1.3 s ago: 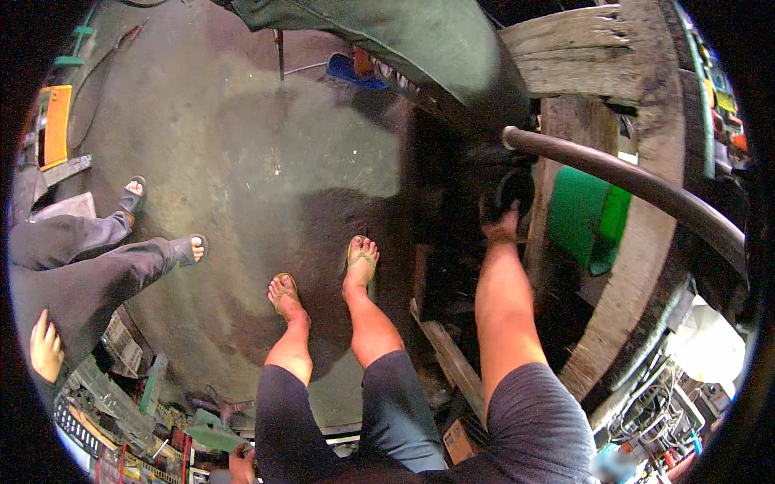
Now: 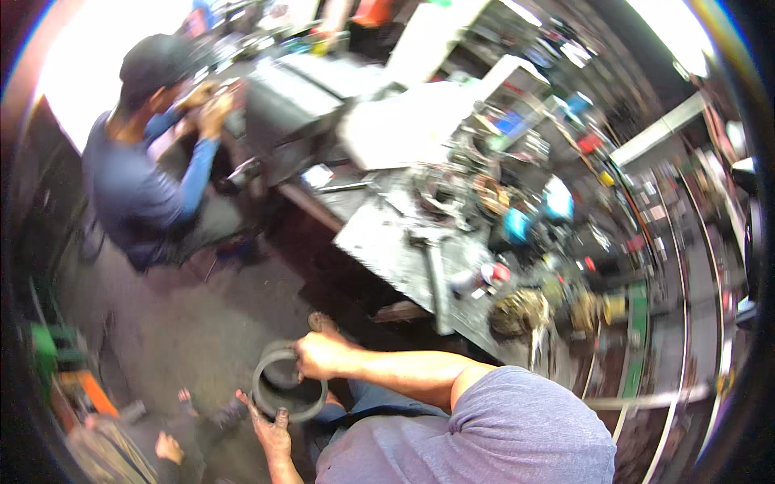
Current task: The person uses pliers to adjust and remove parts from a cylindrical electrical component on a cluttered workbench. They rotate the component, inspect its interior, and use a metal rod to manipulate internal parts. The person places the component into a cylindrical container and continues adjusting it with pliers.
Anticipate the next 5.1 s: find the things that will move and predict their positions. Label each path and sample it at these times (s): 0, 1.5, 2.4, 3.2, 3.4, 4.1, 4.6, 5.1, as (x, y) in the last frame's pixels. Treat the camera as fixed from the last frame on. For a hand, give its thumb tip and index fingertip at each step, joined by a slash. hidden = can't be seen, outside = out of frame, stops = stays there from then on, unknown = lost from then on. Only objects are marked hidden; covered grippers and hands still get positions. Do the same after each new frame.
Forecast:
dark metal cylindrical sleeve: (291, 382) (540, 374) (539, 381) (534, 315) (531, 325) (576, 349) (610, 359) (610, 359)
grimy ribbed alternator with yellow wires: (518, 313) (518, 313) (555, 315) (590, 291) (618, 306) (593, 320) (586, 322) (584, 322)
left hand: (283, 408)/(252, 399) (536, 342)/(539, 321) (543, 317)/(521, 277) (575, 291)/(566, 242) (617, 311)/(591, 252) (593, 319)/(577, 269) (586, 322)/(573, 272) (586, 325)/(568, 273)
right hand: (304, 365)/(303, 359) (563, 374)/(560, 367) (562, 368)/(559, 365) (540, 288)/(540, 281) (565, 292)/(553, 284) (562, 340)/(572, 311) (551, 347)/(561, 322) (547, 347)/(556, 321)

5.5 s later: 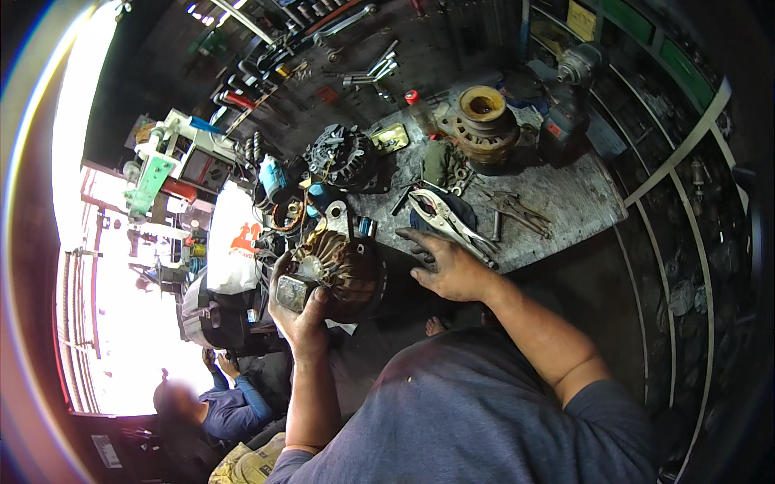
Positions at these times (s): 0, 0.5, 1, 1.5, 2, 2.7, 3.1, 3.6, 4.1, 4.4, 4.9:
dark metal cylindrical sleeve: (395, 280) (395, 280) (395, 280) (395, 280) (339, 309) (375, 283) (374, 283) (376, 309) (391, 312) (399, 291) (399, 291)
grimy ribbed alternator with yellow wires: (332, 273) (301, 272) (322, 274) (331, 275) (319, 275) (359, 264) (354, 270) (324, 272) (338, 275) stops
left hand: (321, 292)/(291, 254) (249, 281)/(264, 244) (280, 287)/(279, 248) (321, 289)/(290, 250) (277, 302)/(282, 259) (370, 319)/(334, 253) (371, 317)/(339, 256) (358, 318)/(337, 264) (349, 319)/(332, 283) (359, 320)/(339, 310) (353, 314)/(341, 306)
right hand: (414, 271)/(399, 228) (411, 275)/(397, 230) (415, 279)/(405, 234) (419, 281)/(410, 236) (372, 310)/(364, 212) (361, 325)/(414, 203) (363, 328)/(406, 205) (351, 324)/(379, 224) (485, 254)/(490, 218) (479, 259)/(477, 226) (492, 262)/(492, 242)

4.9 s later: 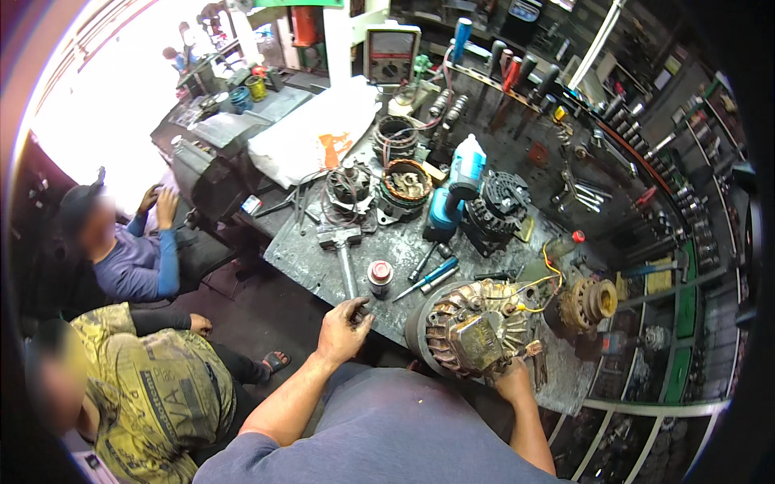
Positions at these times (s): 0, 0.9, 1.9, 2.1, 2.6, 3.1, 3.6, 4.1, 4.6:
left hand: (372, 318)/(365, 300) (379, 330)/(382, 323) (318, 410)/(303, 401) (322, 396)/(305, 385) (340, 383)/(325, 375) (347, 405)/(336, 403) (321, 398)/(311, 396) (347, 347)/(337, 338) (337, 371)/(326, 363)
right hand: (490, 371)/(501, 357) (469, 375)/(489, 352) (481, 345)/(486, 334) (480, 350)/(488, 335) (471, 358)/(472, 348) (464, 356)/(468, 347) (467, 383)/(472, 369) (517, 375)/(524, 363) (523, 362)/(530, 352)

